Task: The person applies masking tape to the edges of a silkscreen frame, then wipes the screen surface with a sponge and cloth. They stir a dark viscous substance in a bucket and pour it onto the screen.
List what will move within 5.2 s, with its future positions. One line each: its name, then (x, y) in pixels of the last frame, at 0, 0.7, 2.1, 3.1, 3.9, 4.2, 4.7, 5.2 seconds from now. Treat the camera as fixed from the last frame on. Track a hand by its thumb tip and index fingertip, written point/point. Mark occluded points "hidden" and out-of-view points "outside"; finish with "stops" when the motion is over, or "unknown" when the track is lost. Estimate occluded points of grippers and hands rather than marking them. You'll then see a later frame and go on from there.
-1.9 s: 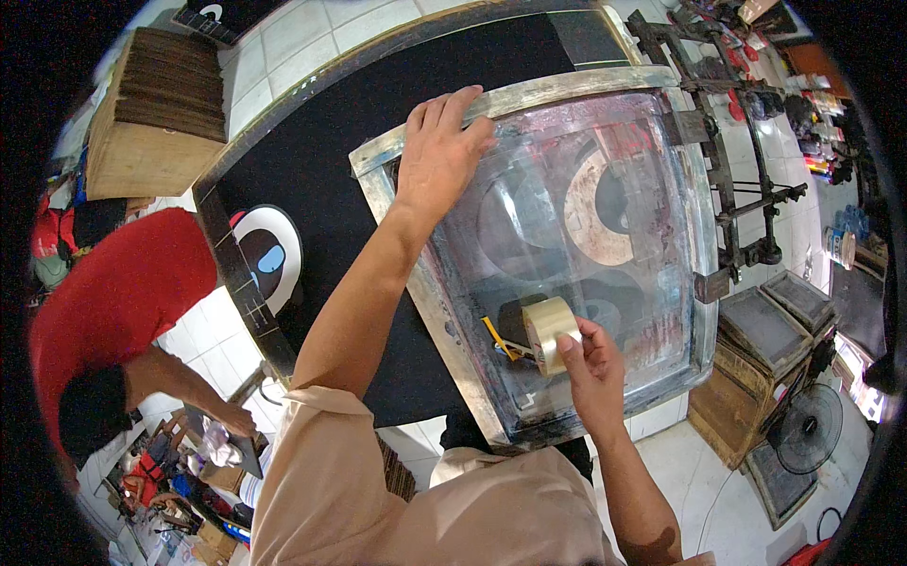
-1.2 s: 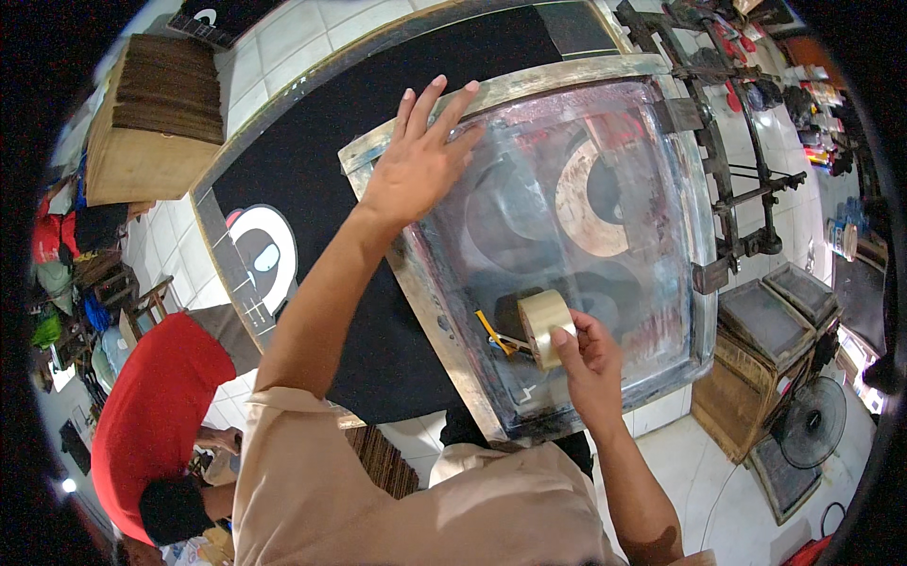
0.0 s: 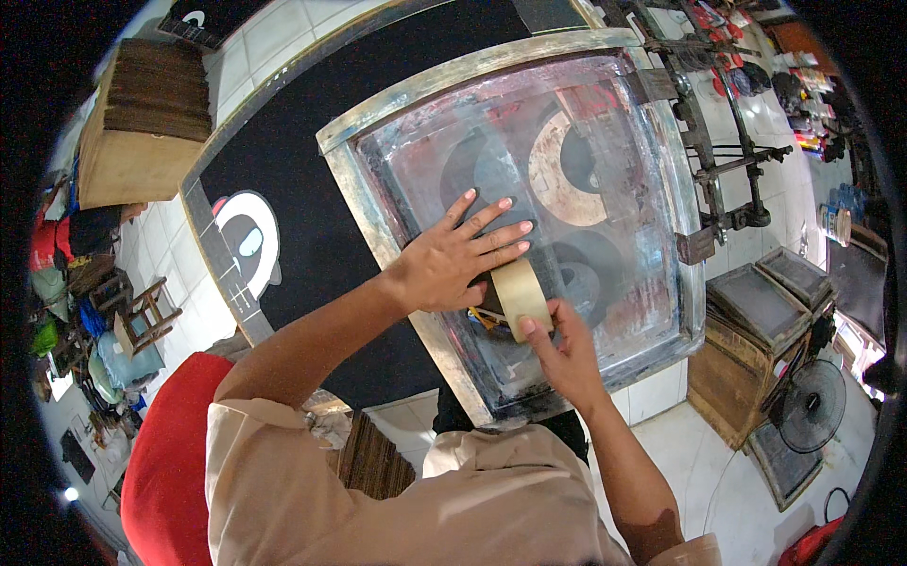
roll of clear packing tape: (520, 299) (542, 341) (540, 336) (544, 361) (552, 353) (554, 356) (590, 391) (591, 387)
thread snips with yellow cord: (489, 317) (497, 336) (473, 281) (467, 321) (470, 329) (472, 326) (507, 342) (502, 337)
left hand: (488, 289)/(525, 246) (485, 337)/(482, 328) (467, 277)/(480, 251) (464, 319)/(481, 289) (492, 299)/(477, 317) (495, 297)/(479, 310) (499, 336)/(494, 333) (510, 314)/(522, 251)
right hand: (523, 324)/(536, 326) (547, 336)/(558, 312) (534, 318)/(546, 305) (539, 336)/(553, 326) (552, 323)/(559, 324) (552, 328)/(558, 328) (594, 355)/(597, 356) (597, 355)/(600, 355)

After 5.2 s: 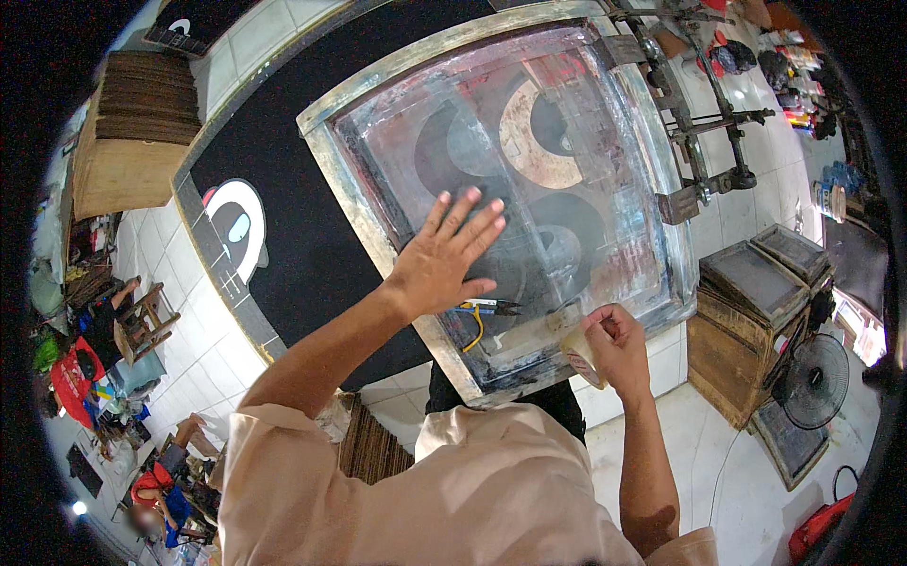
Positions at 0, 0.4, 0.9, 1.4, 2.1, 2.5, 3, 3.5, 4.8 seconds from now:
roll of clear packing tape: (581, 355) (585, 357) (584, 351) (605, 378) (662, 368) (639, 374) (622, 376) (674, 366) (821, 126)
thread snips with yellow cord: (486, 307) (486, 307) (486, 307) (486, 307) (462, 298) (353, 296) (350, 302) (366, 325) (366, 325)
left hand: (492, 283)/(500, 219) (460, 240)/(486, 202) (445, 143)/(446, 96) (488, 327)/(483, 297) (462, 296)/(451, 294) (353, 299)/(349, 300) (381, 295)/(351, 285) (662, 347)/(658, 333) (824, 135)/(821, 131)
right hand: (585, 322)/(588, 323) (587, 321)/(591, 323) (581, 318)/(584, 317) (596, 347)/(603, 345) (658, 340)/(660, 336) (632, 349)/(637, 344) (620, 351)/(625, 347) (677, 346)/(678, 340) (773, 202)/(769, 198)

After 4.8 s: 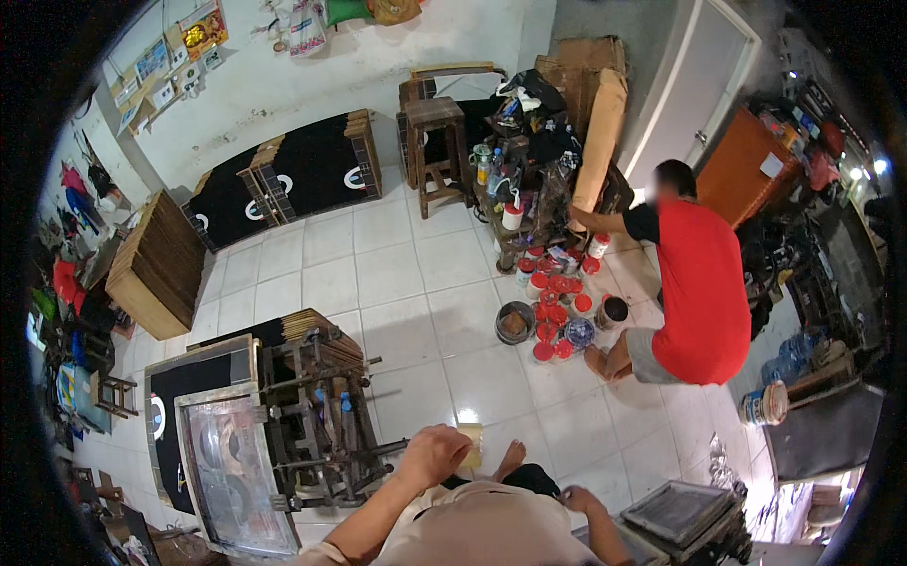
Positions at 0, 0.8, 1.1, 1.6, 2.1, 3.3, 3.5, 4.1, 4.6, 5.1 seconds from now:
roll of clear packing tape: (469, 443) (409, 264) (399, 215) (406, 195) (400, 208) (325, 551) outside outside outside outside
black marker with white cap: hidden hidden hidden hidden hidden (353, 498) outside outside outside outside
left hand: (466, 454)/(463, 450) (401, 268)/(399, 269) (393, 222)/(391, 223) (403, 199)/(400, 198) (411, 217)/(406, 211) outside outside outside outside outside
right hand: (553, 500)/(562, 494) (513, 235)/(513, 236) (508, 150)/(511, 148) (513, 137)/(513, 134) (509, 121)/(511, 119) (321, 460)/(333, 479) (317, 548)/(327, 554) outside outside outside

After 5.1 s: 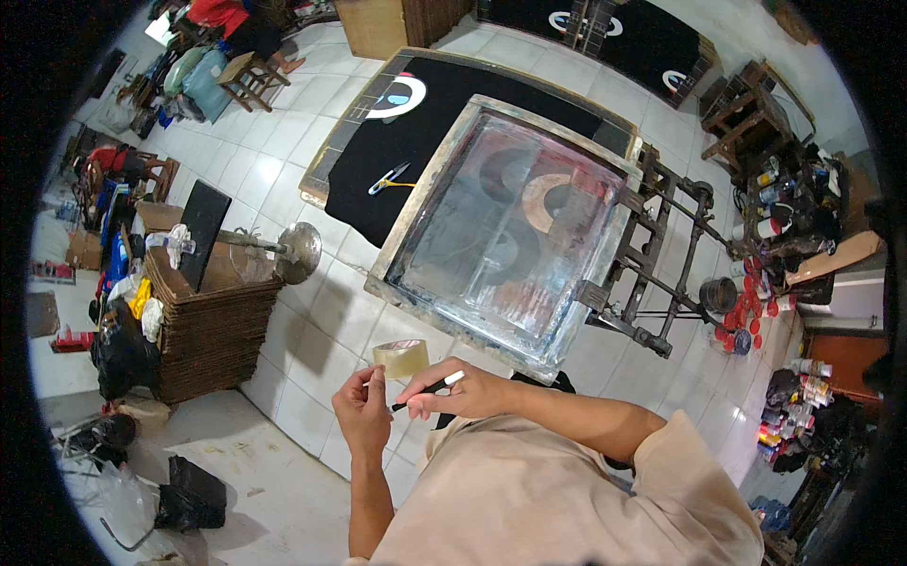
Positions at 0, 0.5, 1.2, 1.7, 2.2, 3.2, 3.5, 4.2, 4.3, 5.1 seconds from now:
roll of clear packing tape: (401, 359) (358, 355) (392, 351) (407, 344) (407, 344) (416, 339) (412, 335) stops
black marker with white cap: (428, 391) (582, 254) (571, 251) (569, 250) (569, 250) (601, 191) (598, 191) (603, 182) stops
left hand: (376, 369)/(383, 370) (331, 371)/(334, 372) (355, 373)/(359, 376) (369, 368)/(371, 368) (373, 369)/(375, 370) (378, 363)/(379, 364) stops
right hand: (412, 406)/(399, 408) (572, 249)/(565, 248) (565, 250)/(566, 246) (565, 248)/(564, 245) (565, 249)/(563, 246) (597, 189)/(596, 188) (593, 188)/(592, 187) (598, 180)/(596, 179) stops

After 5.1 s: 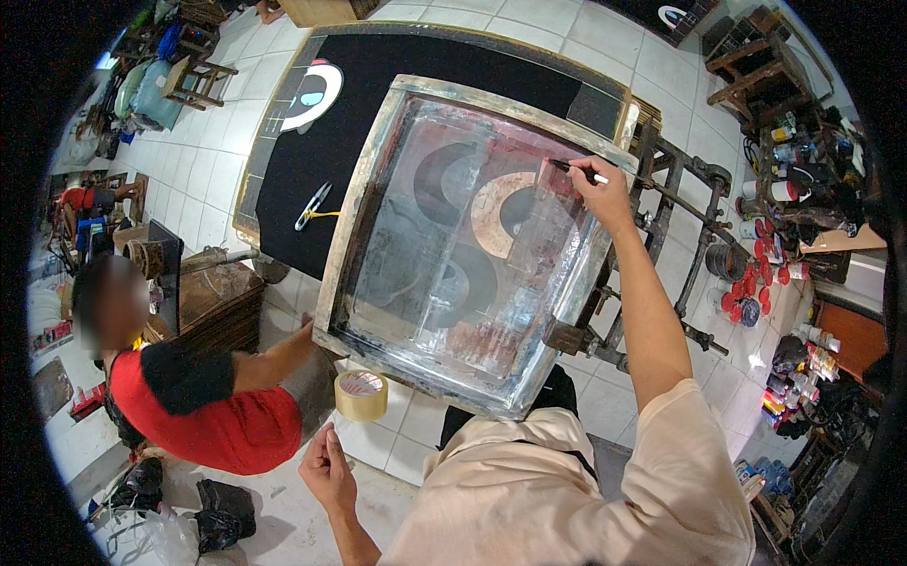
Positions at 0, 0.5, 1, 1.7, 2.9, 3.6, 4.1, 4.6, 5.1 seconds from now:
roll of clear packing tape: (360, 393) (365, 392) (360, 397) (376, 420) (379, 430) (569, 464) (752, 405) (807, 253) (739, 208)
black marker with white cap: (578, 170) (577, 171) (573, 247) (440, 460) (409, 501) (579, 497) (733, 422) (821, 272) (832, 162)
left hand: (329, 432)/(334, 427) (330, 431)/(334, 426) (329, 433)/(331, 424) (352, 434)/(361, 421) (362, 449)/(372, 437) (555, 469)/(550, 456) (751, 401)/(742, 392) (806, 263)/(800, 256) (744, 221)/(734, 211)
right hand: (572, 170)/(571, 167) (573, 168)/(571, 164) (565, 242)/(561, 241) (432, 460)/(437, 457) (397, 510)/(395, 501) (600, 498)/(594, 486) (743, 434)/(739, 426) (819, 286)/(815, 293) (831, 161)/(830, 162)

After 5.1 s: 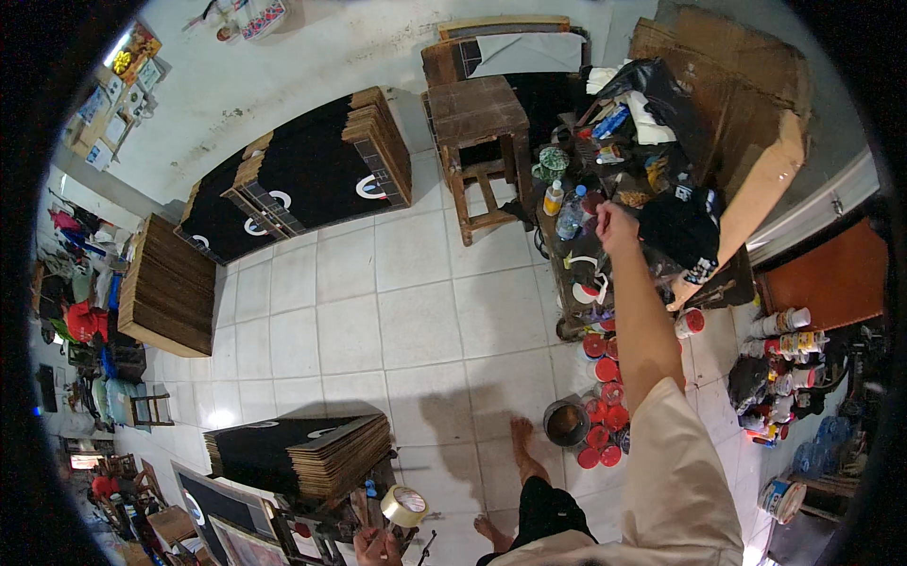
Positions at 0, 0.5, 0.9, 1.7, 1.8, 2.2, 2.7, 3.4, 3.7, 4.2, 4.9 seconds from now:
roll of clear packing tape: (404, 505) (435, 502) (432, 532) outside outside outside outside outside outside outside outside
wooden silkscreen frame: (252, 546) (252, 546) (252, 546) (252, 546) (252, 546) (252, 546) (252, 546) (292, 554) (288, 550) outside outside
left hand: (386, 537)/(375, 532) (411, 539)/(407, 533) (440, 565)/(434, 556) outside outside outside outside outside outside outside outside
right hand: (603, 200)/(601, 204) (591, 185)/(596, 180) (571, 390)/(570, 386) outside/(384, 560) outside outside outside outside outside outside unknown

